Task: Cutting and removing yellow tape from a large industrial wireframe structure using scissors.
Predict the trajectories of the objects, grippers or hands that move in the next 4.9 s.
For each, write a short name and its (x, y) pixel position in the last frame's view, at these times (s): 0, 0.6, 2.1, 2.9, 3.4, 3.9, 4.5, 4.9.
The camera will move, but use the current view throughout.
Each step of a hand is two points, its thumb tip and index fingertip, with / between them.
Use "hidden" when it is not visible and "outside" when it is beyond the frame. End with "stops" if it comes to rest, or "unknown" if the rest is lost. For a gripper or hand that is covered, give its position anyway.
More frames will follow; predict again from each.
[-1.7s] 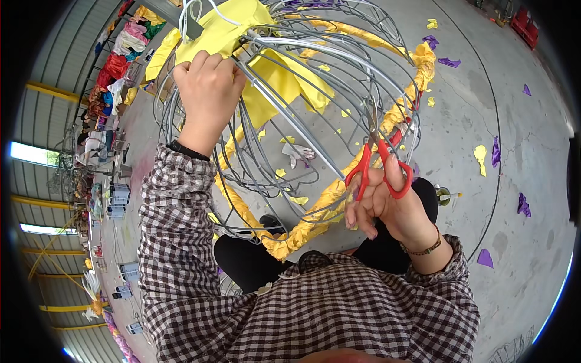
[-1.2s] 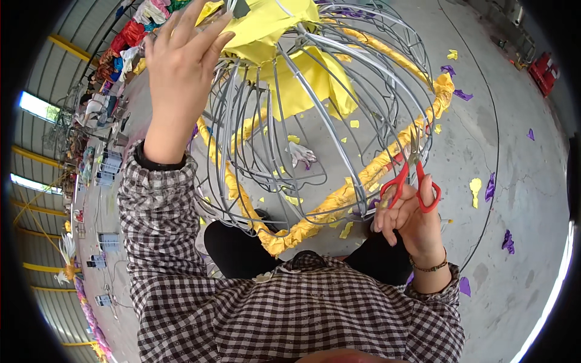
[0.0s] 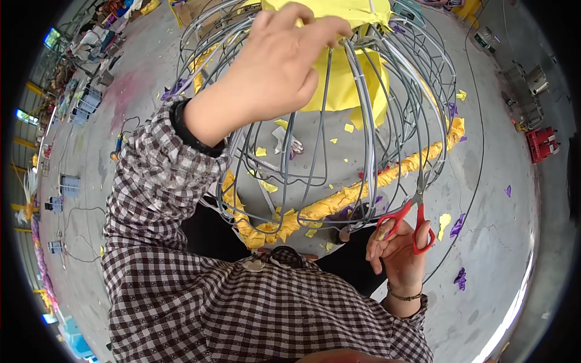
red-handled scissors: (415, 207) (423, 221) (320, 265) (232, 266) (241, 254) (249, 251) (257, 248) (259, 253)
left hand: (305, 59)/(349, 18) (248, 75)/(192, 5) (297, 280)/(317, 227) (235, 246)/(267, 261) (249, 241)/(274, 257) (258, 239)/(281, 257) (269, 236)/(288, 257) (269, 238)/(292, 260)
right hand: (435, 218)/(384, 233) (439, 239)/(382, 245) (310, 292)/(304, 269) (344, 77)/(338, 86) (336, 77)/(331, 90) (328, 83)/(325, 85) (320, 80)/(317, 86) (321, 93)/(323, 101)

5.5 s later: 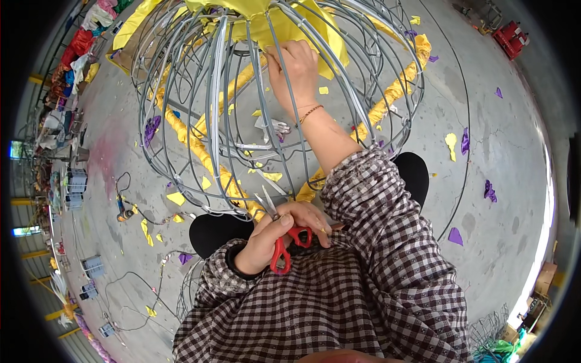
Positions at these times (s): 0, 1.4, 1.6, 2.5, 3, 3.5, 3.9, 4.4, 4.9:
red-handled scissors: (282, 231) (285, 216) (285, 214) (291, 222) (272, 209) (305, 168) (344, 150) (307, 109) (289, 102)
left hand: (288, 212)/(317, 228) (294, 201)/(320, 220) (295, 200)/(320, 219) (299, 205)/(326, 222) (263, 186)/(303, 174) (301, 145)/(344, 142) (305, 131)/(322, 102) (250, 101)/(241, 84) (264, 62)/(264, 70)
right hand: (269, 59)/(270, 49) (273, 60)/(265, 49) (273, 60)/(265, 52) (272, 73)/(261, 56) (316, 213)/(318, 183) (332, 210)/(330, 174) (349, 179)/(344, 167) (318, 95)/(305, 129) (294, 91)/(281, 120)

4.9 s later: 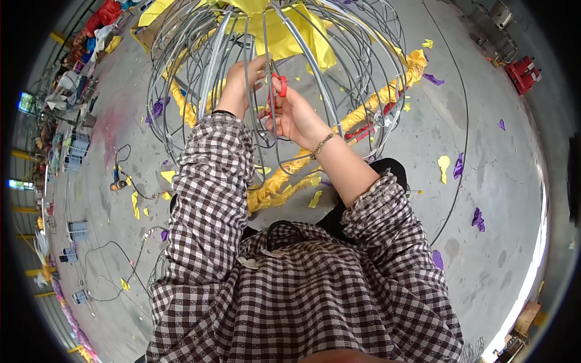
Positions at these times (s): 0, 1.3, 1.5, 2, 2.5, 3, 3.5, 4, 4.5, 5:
red-handled scissors: (273, 88) (271, 80) (270, 79) (272, 76) (280, 89) (280, 91) (280, 89) (281, 91) (284, 90) (287, 90)
left hand: (262, 55)/(263, 63) (257, 59)/(252, 59) (257, 57)/(249, 55) (256, 58)/(255, 55) (255, 43)/(253, 51) (256, 45)/(242, 49) (258, 44)/(254, 48) (254, 44)/(246, 48) (258, 46)/(248, 45) (268, 46)/(257, 44)
right hand: (278, 78)/(265, 103) (271, 77)/(263, 93) (269, 76)/(263, 94) (270, 73)/(269, 94) (276, 90)/(275, 113) (277, 92)/(274, 113) (276, 92)/(274, 112) (279, 93)/(276, 114) (282, 90)/(278, 111) (294, 88)/(285, 105)

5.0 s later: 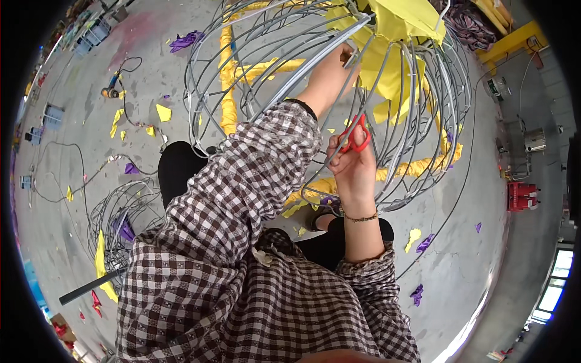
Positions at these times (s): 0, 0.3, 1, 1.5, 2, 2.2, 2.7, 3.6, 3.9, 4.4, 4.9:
red-handled scissors: (357, 125) (358, 126) (354, 100) (354, 100) (358, 106) (354, 116) (352, 117) (359, 103) (357, 96) stops
left hand: (359, 66)/(348, 54) (360, 67)/(348, 63) (357, 65)/(347, 63) (356, 65)/(347, 62) (352, 65)/(346, 52) (357, 63)/(347, 55) (357, 59)/(344, 56) (353, 67)/(342, 62) (354, 66)/(343, 65) (349, 65)/(338, 61) (346, 65)/(337, 60)
right hand: (364, 129)/(345, 138) (365, 127)/(348, 142) (360, 99)/(341, 114) (361, 98)/(340, 113) (361, 109)/(339, 127) (358, 122)/(338, 138) (356, 123)/(334, 137) (360, 104)/(347, 117) (358, 101)/(348, 115) (354, 102)/(350, 118) (352, 100)/(351, 118)

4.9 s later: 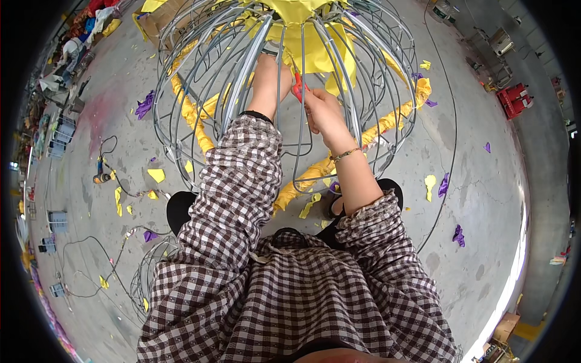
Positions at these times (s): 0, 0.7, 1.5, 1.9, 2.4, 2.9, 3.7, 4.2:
red-handled scissors: (297, 83) (295, 84) (293, 84) (320, 115) (343, 169) (336, 182) (332, 196) (329, 198)
left hand: (281, 62)/(272, 62) (281, 62)/(271, 64) (279, 61)/(269, 65) (273, 74)/(267, 69) (328, 82)/(300, 75) (314, 52)/(279, 42) (293, 35)/(271, 36) (293, 30)/(268, 36)
right hand: (298, 89)/(306, 105) (298, 92)/(304, 109) (295, 88)/(304, 104) (313, 122)/(305, 137) (333, 181)/(320, 179) (333, 198)/(320, 197) (331, 211)/(320, 212) (327, 214)/(325, 219)

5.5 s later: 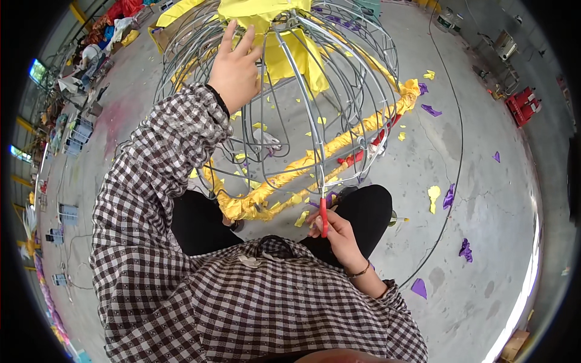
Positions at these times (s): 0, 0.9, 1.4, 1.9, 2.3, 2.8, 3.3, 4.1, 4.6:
red-handled scissors: (323, 208) (417, 235) (390, 209) (398, 199) (360, 157) (369, 161) (378, 165) (449, 161) (442, 92)
left hand: (254, 75)/(245, 72) (101, 191)/(105, 176) (130, 216)/(121, 197) (140, 244)/(134, 225) (139, 238)/(140, 232) (145, 246)/(143, 239) (255, 245)/(258, 237) (313, 230)/(319, 227) (350, 213)/(352, 202)
right hand: (317, 221)/(310, 222) (409, 239)/(395, 235) (399, 204)/(389, 208) (408, 198)/(397, 196) (362, 160)/(366, 167) (348, 160)/(349, 153) (379, 166)/(382, 167) (445, 156)/(436, 149) (438, 90)/(433, 90)

